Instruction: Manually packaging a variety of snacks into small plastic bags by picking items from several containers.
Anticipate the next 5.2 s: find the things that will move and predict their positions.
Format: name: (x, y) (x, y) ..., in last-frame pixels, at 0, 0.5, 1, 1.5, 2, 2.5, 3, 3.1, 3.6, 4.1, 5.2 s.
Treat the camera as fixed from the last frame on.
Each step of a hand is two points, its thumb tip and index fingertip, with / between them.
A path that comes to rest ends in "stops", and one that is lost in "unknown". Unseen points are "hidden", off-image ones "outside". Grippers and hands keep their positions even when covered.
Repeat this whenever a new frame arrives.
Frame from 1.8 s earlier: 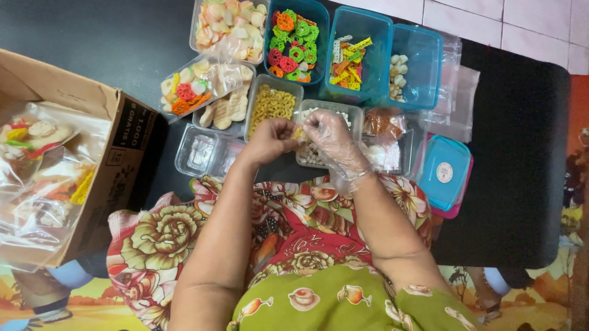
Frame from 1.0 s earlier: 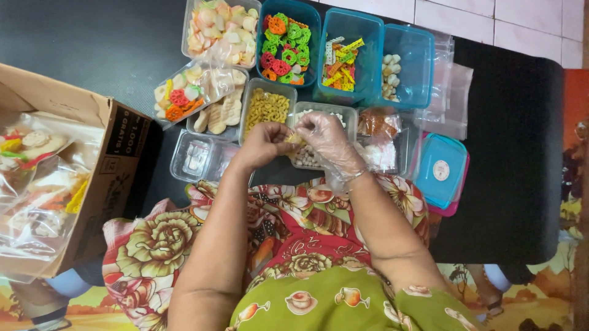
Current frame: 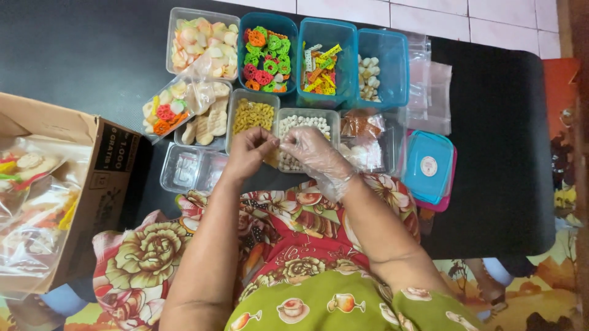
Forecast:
small clear bag of yellow macaroni: (273, 154) (281, 171) (290, 169) (269, 173) (183, 141) (206, 163) (204, 141) (204, 136) (201, 112) hidden (251, 114)
left hand: (276, 143)/(275, 144) (283, 158)/(282, 157) (297, 181)/(289, 173) (282, 185)/(279, 171) (169, 141)/(161, 140) (207, 155)/(203, 153) (186, 128)/(185, 127) (193, 125)/(191, 124) (218, 130)/(220, 127) (260, 115)/(261, 115) (233, 184)/(227, 181)
right hand: (280, 147)/(284, 147) (290, 162)/(294, 161) (301, 163)/(301, 162) (322, 166)/(319, 163) (376, 145)/(365, 143) (370, 142)/(356, 141) (369, 141)/(354, 142) (368, 140)/(354, 142) (364, 133)/(348, 137) (358, 135)/(341, 139) (356, 126)/(340, 136)

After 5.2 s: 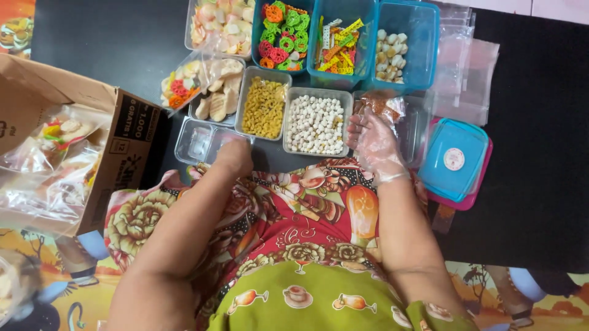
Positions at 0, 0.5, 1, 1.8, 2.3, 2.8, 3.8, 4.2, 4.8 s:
small clear zip bag: hidden hidden hidden (289, 123) (290, 106) (291, 103) (296, 118) stops
left hand: (247, 161)/(242, 158) (235, 151)/(234, 145) (228, 144)/(225, 142) (280, 117)/(280, 104) (281, 102)/(285, 107) (286, 113)/(261, 93) (291, 116)/(292, 112) (292, 108)/(295, 113) (289, 114)/(290, 116)
right hand: (371, 107)/(354, 118) (370, 108)/(354, 118) (368, 111)/(352, 119) (294, 105)/(293, 107) (296, 103)/(295, 102) (302, 111)/(305, 114) (298, 108)/(302, 108) (298, 111)/(299, 108) (288, 122)/(291, 111)

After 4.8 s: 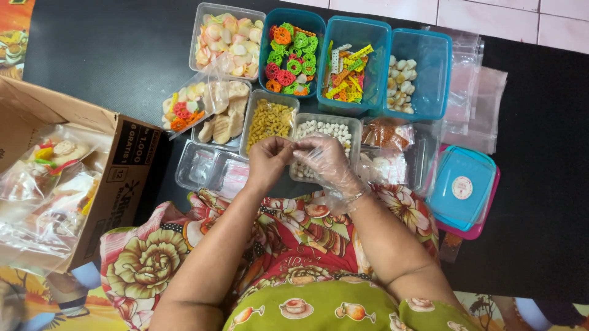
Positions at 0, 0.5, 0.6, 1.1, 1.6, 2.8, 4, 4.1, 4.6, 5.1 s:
right hand: (292, 156)/(295, 144) (295, 155)/(296, 152) (299, 153)/(298, 155) (302, 152)/(301, 153) (298, 157)/(295, 155) (300, 152)/(296, 147) (298, 145)/(297, 152) (300, 145)/(300, 151) (302, 148)/(300, 148) (305, 145)/(302, 147)

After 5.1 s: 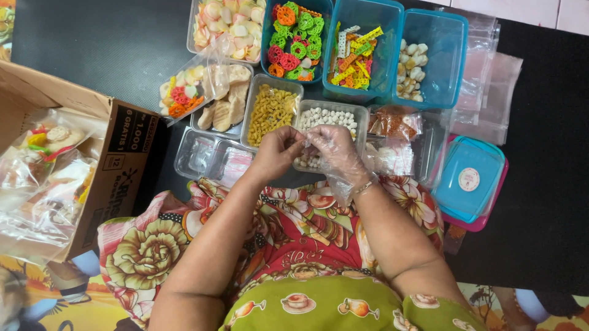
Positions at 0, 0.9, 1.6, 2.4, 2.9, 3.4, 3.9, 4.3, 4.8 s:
small clear zip bag: (306, 144) (301, 144) (305, 144) (303, 149) (303, 153) (297, 152) (301, 149) (303, 146) (327, 138)
left hand: (304, 145)/(303, 145) (301, 136)/(300, 143) (302, 140)/(298, 146) (299, 144)/(291, 152) (308, 163)/(299, 120) (297, 157)/(289, 147) (306, 148)/(292, 140) (310, 145)/(294, 137) (329, 146)/(319, 135)
right hand: (310, 134)/(306, 137) (302, 143)/(303, 138) (308, 136)/(307, 138) (299, 142)/(302, 143) (308, 149)/(303, 141) (292, 162)/(293, 158) (325, 142)/(328, 120) (314, 130)/(319, 128) (338, 129)/(338, 121)

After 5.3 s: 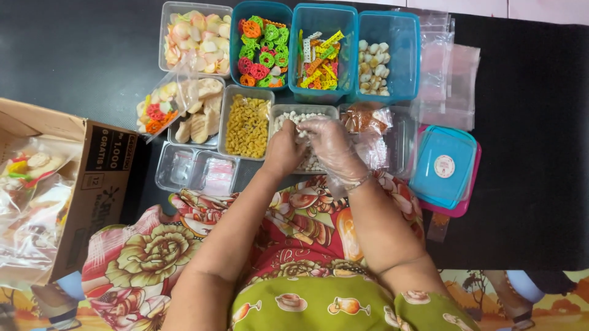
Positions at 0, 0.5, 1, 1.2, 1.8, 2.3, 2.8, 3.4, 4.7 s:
small clear zip bag: (301, 138) (298, 136) (286, 135) (286, 135) (296, 137) (295, 138) (293, 135) (292, 136) (290, 142)
left hand: (304, 143)/(293, 134) (302, 139)/(293, 130) (296, 129)/(284, 123) (296, 131)/(285, 122) (297, 143)/(291, 128) (296, 140)/(293, 128) (300, 140)/(288, 119) (301, 143)/(279, 108) (287, 129)/(290, 129)
right hand: (310, 138)/(297, 130) (308, 133)/(301, 124) (292, 135)/(294, 140) (307, 140)/(293, 137) (300, 142)/(291, 130) (297, 139)/(291, 134) (296, 136)/(294, 127) (293, 139)/(292, 135) (292, 143)/(293, 137)

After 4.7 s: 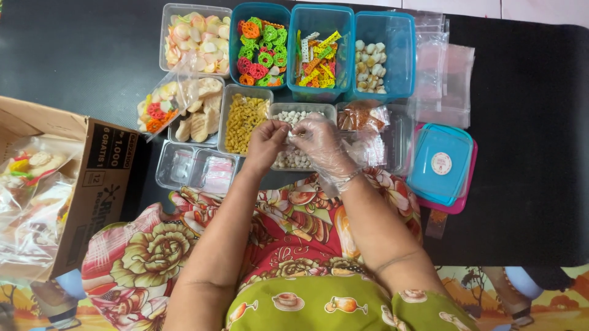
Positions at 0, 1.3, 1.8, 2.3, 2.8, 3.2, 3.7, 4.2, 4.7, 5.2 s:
small clear zip bag: (289, 140) (300, 145) (297, 142) (285, 136) (296, 147) (297, 144) (297, 145) (283, 131) (283, 135) (295, 140)
left hand: (285, 127)/(288, 127) (292, 149)/(294, 141) (294, 147)/(295, 132) (284, 137)/(282, 119) (305, 153)/(290, 144) (300, 154)/(293, 145) (305, 150)/(294, 141) (294, 135)/(279, 126) (298, 140)/(286, 129) (299, 144)/(292, 134)
right hand: (291, 141)/(292, 134) (301, 138)/(306, 134) (298, 138)/(301, 135) (310, 136)/(313, 138) (294, 146)/(294, 141) (293, 153)/(296, 156) (300, 149)/(294, 152) (312, 152)/(299, 137) (301, 144)/(291, 135) (303, 130)/(309, 112)

